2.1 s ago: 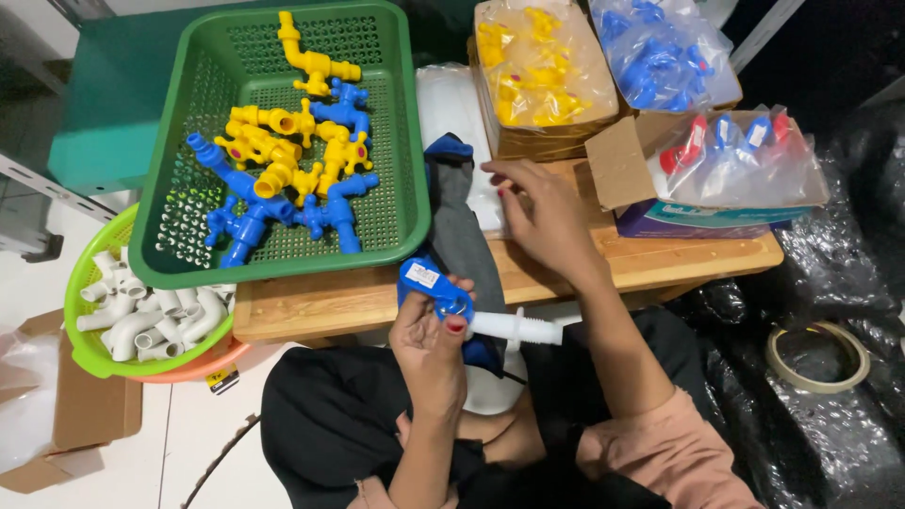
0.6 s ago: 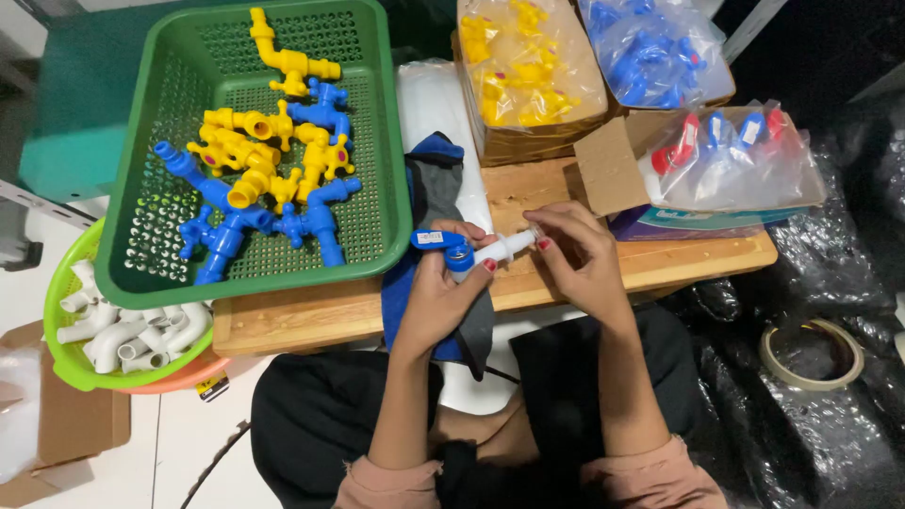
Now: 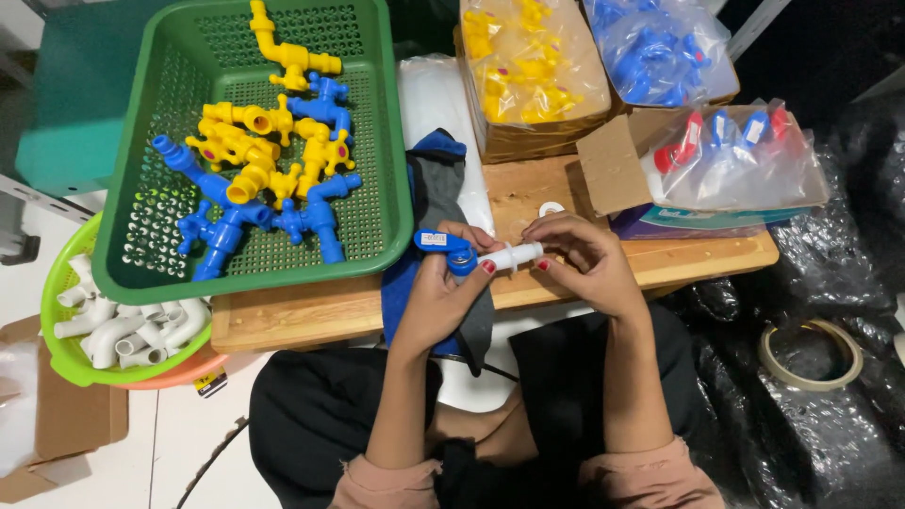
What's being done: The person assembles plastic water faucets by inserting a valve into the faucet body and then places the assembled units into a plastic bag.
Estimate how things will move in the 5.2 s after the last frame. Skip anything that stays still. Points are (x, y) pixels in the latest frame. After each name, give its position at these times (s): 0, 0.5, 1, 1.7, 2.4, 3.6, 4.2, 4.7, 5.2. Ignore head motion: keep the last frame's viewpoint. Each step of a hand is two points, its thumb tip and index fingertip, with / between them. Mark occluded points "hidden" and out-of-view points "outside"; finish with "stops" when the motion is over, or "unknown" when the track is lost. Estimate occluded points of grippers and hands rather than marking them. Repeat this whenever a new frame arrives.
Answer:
translucent washer: (536, 252) (528, 258) (524, 262) (523, 264) (520, 261) (519, 263) stops
left hand: (493, 261)/(477, 244) (508, 276)/(480, 251) (507, 276)/(477, 252) (507, 279)/(476, 258) (508, 278)/(478, 260) (507, 274)/(475, 256) (507, 284)/(485, 268) (513, 278)/(489, 272) (518, 277)/(492, 260)
right hand: (533, 261)/(529, 238) (530, 269)/(528, 247) (533, 272)/(525, 252) (529, 276)/(524, 233) (525, 273)/(521, 244) (534, 272)/(531, 253) (525, 286)/(528, 266) (522, 283)/(525, 264) (524, 283)/(524, 260)

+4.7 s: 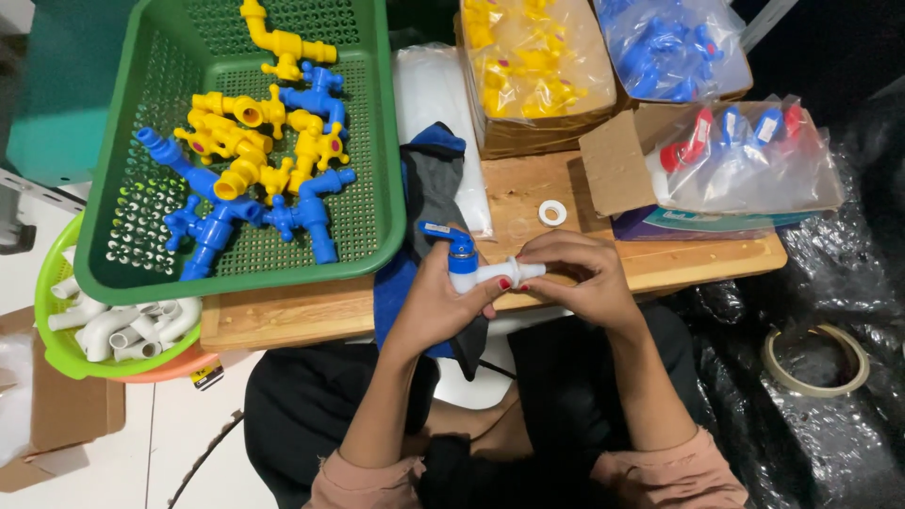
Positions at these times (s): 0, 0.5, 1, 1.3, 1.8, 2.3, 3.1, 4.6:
white faucet with blue handle: (479, 271) (483, 270) (482, 272) (481, 274) (486, 271) (486, 273) (489, 271) (485, 292)
translucent washer: (516, 273) (518, 270) (523, 270) (522, 272) (521, 268) (522, 270) (522, 268) (526, 289)
left hand: (509, 280)/(484, 273) (513, 280)/(487, 262) (505, 282)/(475, 264) (512, 286)/(481, 266) (507, 285)/(480, 267) (512, 285)/(484, 265) (517, 286)/(489, 266) (513, 308)/(493, 286)
right hand: (518, 285)/(522, 265) (520, 285)/(521, 261) (529, 279)/(523, 250) (526, 282)/(525, 263) (524, 276)/(523, 262) (524, 278)/(528, 260) (528, 274)/(526, 258) (519, 253)/(518, 216)

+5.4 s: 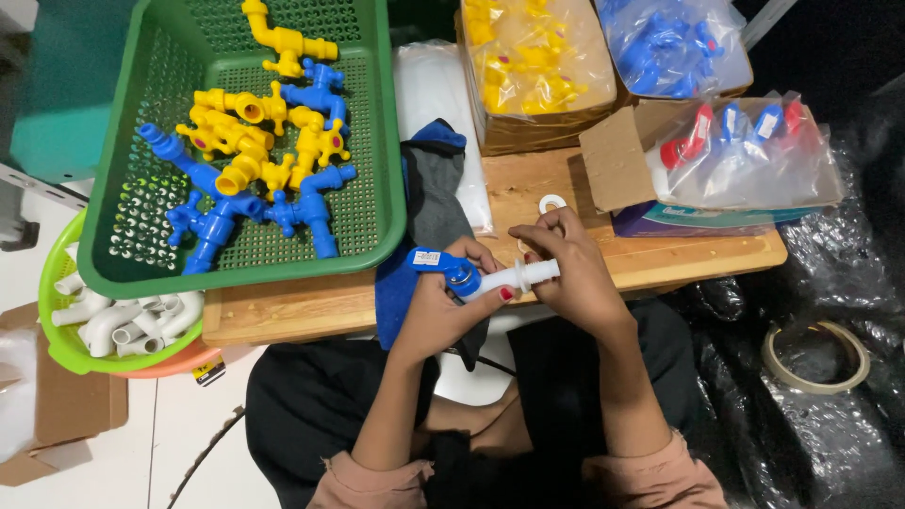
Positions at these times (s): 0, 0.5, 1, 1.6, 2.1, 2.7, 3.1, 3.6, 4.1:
translucent washer: (525, 245) (558, 246) (558, 250) (544, 256) (542, 262) (534, 272) (533, 271) (535, 265) (530, 279)
right hand: (529, 255)/(513, 234) (560, 242)/(566, 236) (563, 251)/(567, 244) (553, 266)/(554, 237) (547, 275)/(546, 251) (541, 285)/(539, 263) (540, 281)/(533, 263) (543, 285)/(539, 249) (537, 278)/(527, 263)

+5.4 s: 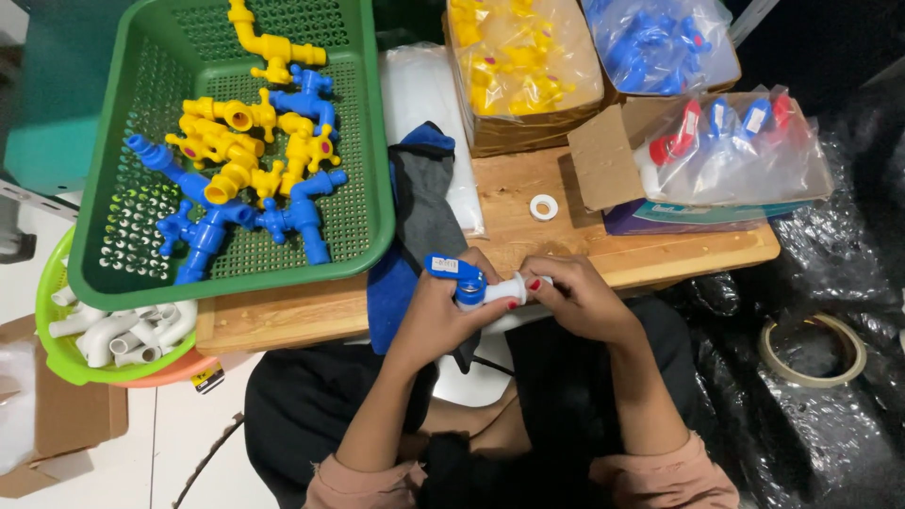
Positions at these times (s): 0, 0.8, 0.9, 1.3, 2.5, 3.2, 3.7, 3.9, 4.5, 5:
white faucet with blue handle: (486, 290) (480, 286) (494, 298) (481, 280) (480, 277) (480, 280) (475, 276) (472, 277) (472, 277) (475, 270)
white plastic nut: (543, 208) (543, 208) (543, 208) (543, 208) (543, 208) (543, 208) (543, 208) (543, 208) (530, 224) (540, 245)
translucent washer: (523, 288) (516, 286) (522, 300) (524, 277) (521, 280) (520, 281) (519, 276) (513, 276) (514, 274) (513, 262)
left hand: (511, 306)/(492, 287) (504, 303)/(489, 285) (517, 316)/(499, 298) (503, 295)/(487, 281) (504, 291)/(492, 277) (504, 292)/(492, 278) (502, 290)/(488, 274) (501, 288)/(485, 270) (503, 287)/(484, 272) (500, 274)/(484, 264)
right hand: (526, 278)/(526, 293) (515, 296)/(513, 272) (522, 278)/(523, 293) (536, 274)/(535, 252) (527, 291)/(529, 289) (521, 295)/(525, 270) (518, 308)/(524, 258) (544, 272)/(537, 232) (537, 237)/(521, 213) (542, 259)/(544, 230)

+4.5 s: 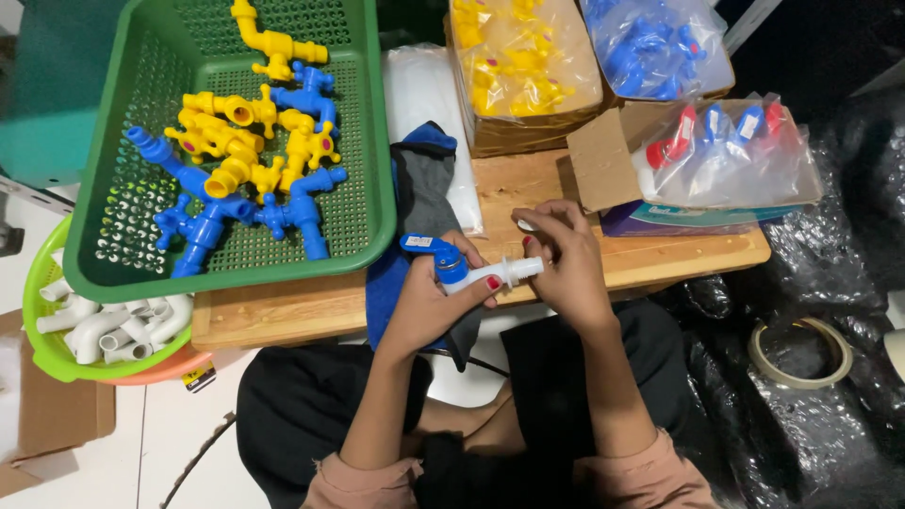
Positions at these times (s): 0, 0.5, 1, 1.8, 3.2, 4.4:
white plastic nut: (527, 223) (537, 244) (528, 256) (535, 271) (529, 271) (526, 280)
right hand: (533, 237)/(518, 213) (538, 258)/(540, 229) (531, 275)/(534, 249) (552, 249)/(545, 294) (530, 287)/(530, 255) (529, 269)/(539, 295)

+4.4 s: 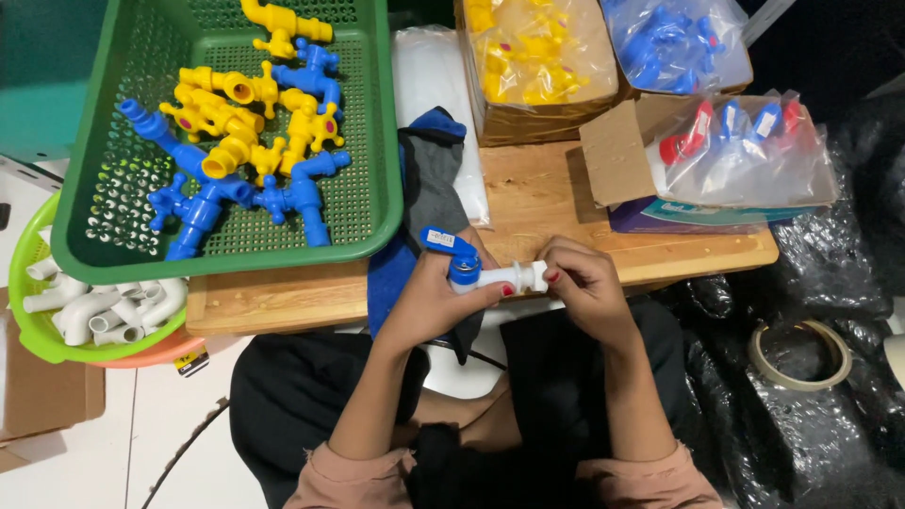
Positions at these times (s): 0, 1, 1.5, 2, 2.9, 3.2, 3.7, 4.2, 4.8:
right hand: (541, 264)/(549, 292) (558, 254)/(543, 268) (565, 254)/(523, 247) (542, 275)/(535, 234) (527, 285)/(532, 236) (563, 274)/(524, 245) (530, 290)/(537, 240) (531, 288)/(529, 267) (535, 277)/(525, 274)

